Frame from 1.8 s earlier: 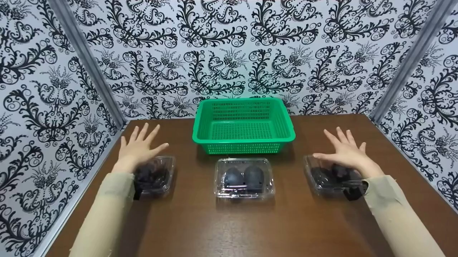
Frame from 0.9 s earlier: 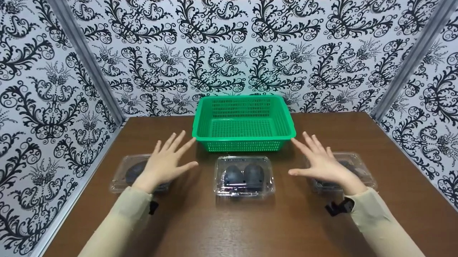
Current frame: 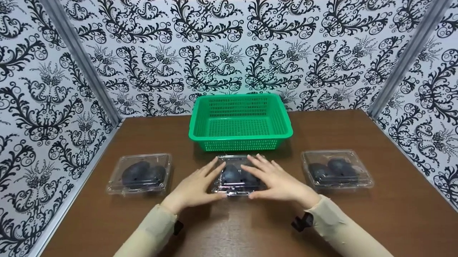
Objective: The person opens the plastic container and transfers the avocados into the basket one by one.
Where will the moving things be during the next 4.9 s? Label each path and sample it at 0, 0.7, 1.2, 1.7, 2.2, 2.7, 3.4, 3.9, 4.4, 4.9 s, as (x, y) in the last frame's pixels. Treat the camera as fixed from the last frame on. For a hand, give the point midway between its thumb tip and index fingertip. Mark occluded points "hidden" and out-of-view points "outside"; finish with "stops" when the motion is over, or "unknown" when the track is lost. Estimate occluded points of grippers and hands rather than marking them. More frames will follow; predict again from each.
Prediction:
right hand: (247, 183) (237, 185) (236, 184) (237, 183) (237, 182) (237, 181) (237, 179) (241, 184) (254, 185) (254, 182)

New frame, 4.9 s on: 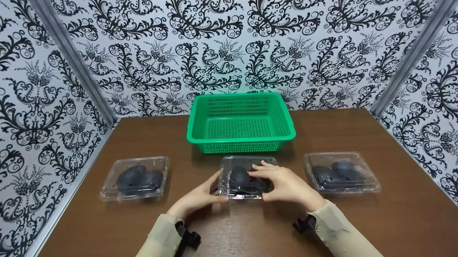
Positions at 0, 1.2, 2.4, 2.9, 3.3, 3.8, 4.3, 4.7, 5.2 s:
left hand: (227, 185) (227, 187) (226, 185) (224, 183) (223, 185) (219, 182) (213, 179) (210, 176) (209, 174)
right hand: (256, 188) (264, 180) (276, 161) (281, 157) (283, 154) (285, 148) (287, 148) (289, 152) (290, 156)

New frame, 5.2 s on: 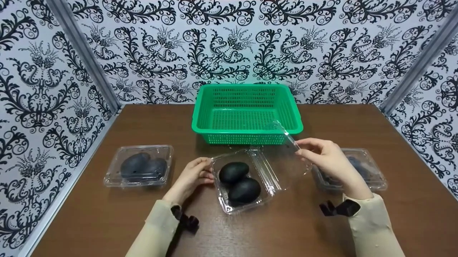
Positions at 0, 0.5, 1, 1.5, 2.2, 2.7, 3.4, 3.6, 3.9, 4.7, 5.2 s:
clear plastic clamshell container: (256, 173) (256, 174) (256, 174) (255, 172) (250, 170) (247, 172) stops
left hand: (213, 164) (212, 160) (210, 158) (209, 156) (205, 153) (204, 154) (208, 163) (207, 167) stops
right hand: (297, 151) (300, 155) (301, 160) (301, 163) (297, 171) (298, 185) (294, 188) (294, 188) (294, 186) (262, 168) (235, 178)

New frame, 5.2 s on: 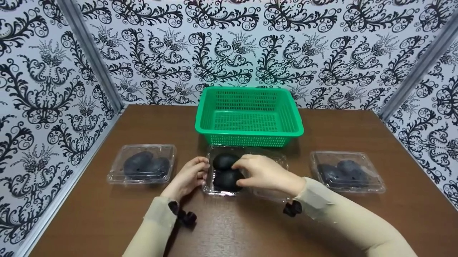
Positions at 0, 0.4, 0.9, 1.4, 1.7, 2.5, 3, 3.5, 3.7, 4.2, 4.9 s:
dark avocado: (228, 181) (226, 181) (226, 181) (225, 180) (225, 181) (225, 180) (225, 179) (227, 176) (228, 175) (232, 169) (239, 155)
right hand: (237, 177) (228, 181) (227, 184) (227, 183) (224, 184) (224, 184) (224, 182) (225, 179) (227, 178) (231, 172) (237, 159)

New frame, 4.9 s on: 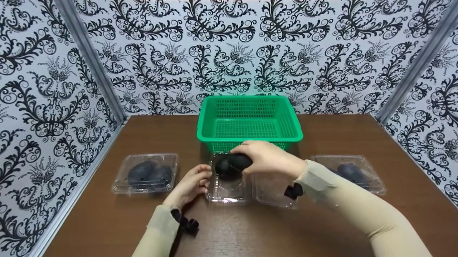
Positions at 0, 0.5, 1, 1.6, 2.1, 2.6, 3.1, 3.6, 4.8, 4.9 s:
dark avocado: (240, 161) (244, 154) (247, 146) (249, 132) (247, 124) (252, 114) (257, 108) (259, 110) (269, 115) (269, 116)
right hand: (239, 165) (244, 158) (246, 148) (247, 136) (246, 129) (250, 117) (256, 112) (258, 113) (266, 115) (266, 116)

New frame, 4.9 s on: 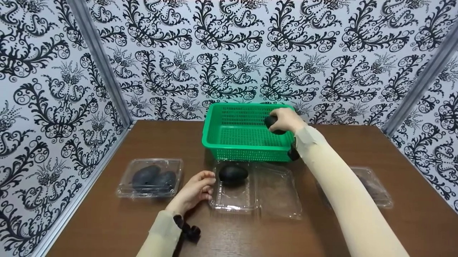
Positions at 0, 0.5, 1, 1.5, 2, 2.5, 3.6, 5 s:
dark avocado: (274, 124) (275, 129) (274, 135) (274, 138) (274, 140) (273, 142) (274, 143) (276, 144)
right hand: (271, 124) (272, 129) (270, 135) (271, 139) (273, 142) (272, 143) (273, 141) (233, 163)

